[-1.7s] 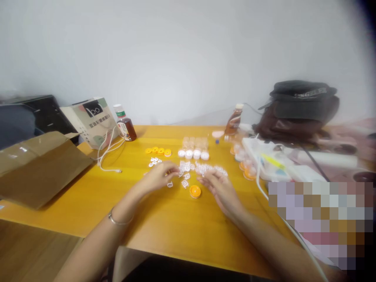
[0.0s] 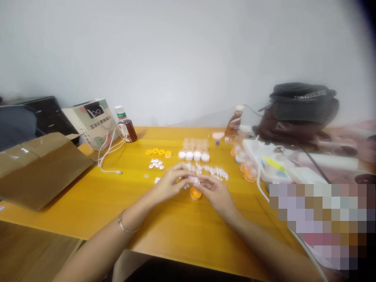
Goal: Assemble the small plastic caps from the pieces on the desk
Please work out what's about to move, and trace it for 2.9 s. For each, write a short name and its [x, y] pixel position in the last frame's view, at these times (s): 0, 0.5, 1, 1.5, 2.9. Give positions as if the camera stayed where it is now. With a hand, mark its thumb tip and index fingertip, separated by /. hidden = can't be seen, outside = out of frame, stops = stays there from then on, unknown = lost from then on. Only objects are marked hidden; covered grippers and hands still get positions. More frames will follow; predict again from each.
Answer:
clear plastic cap insert: [196, 181] [196, 181] [195, 179] [196, 179] [197, 190]
small white square plastic piece: [192, 179] [195, 179] [193, 177] [195, 175] [196, 189]
left hand: [191, 179]/[199, 176] [192, 179]/[199, 175] [194, 179]/[196, 169] [195, 178]/[196, 172] [197, 191]/[197, 193]
right hand: [194, 184]/[195, 177] [196, 183]/[196, 177] [197, 181]/[197, 180] [197, 180]/[197, 180] [196, 196]/[196, 192]

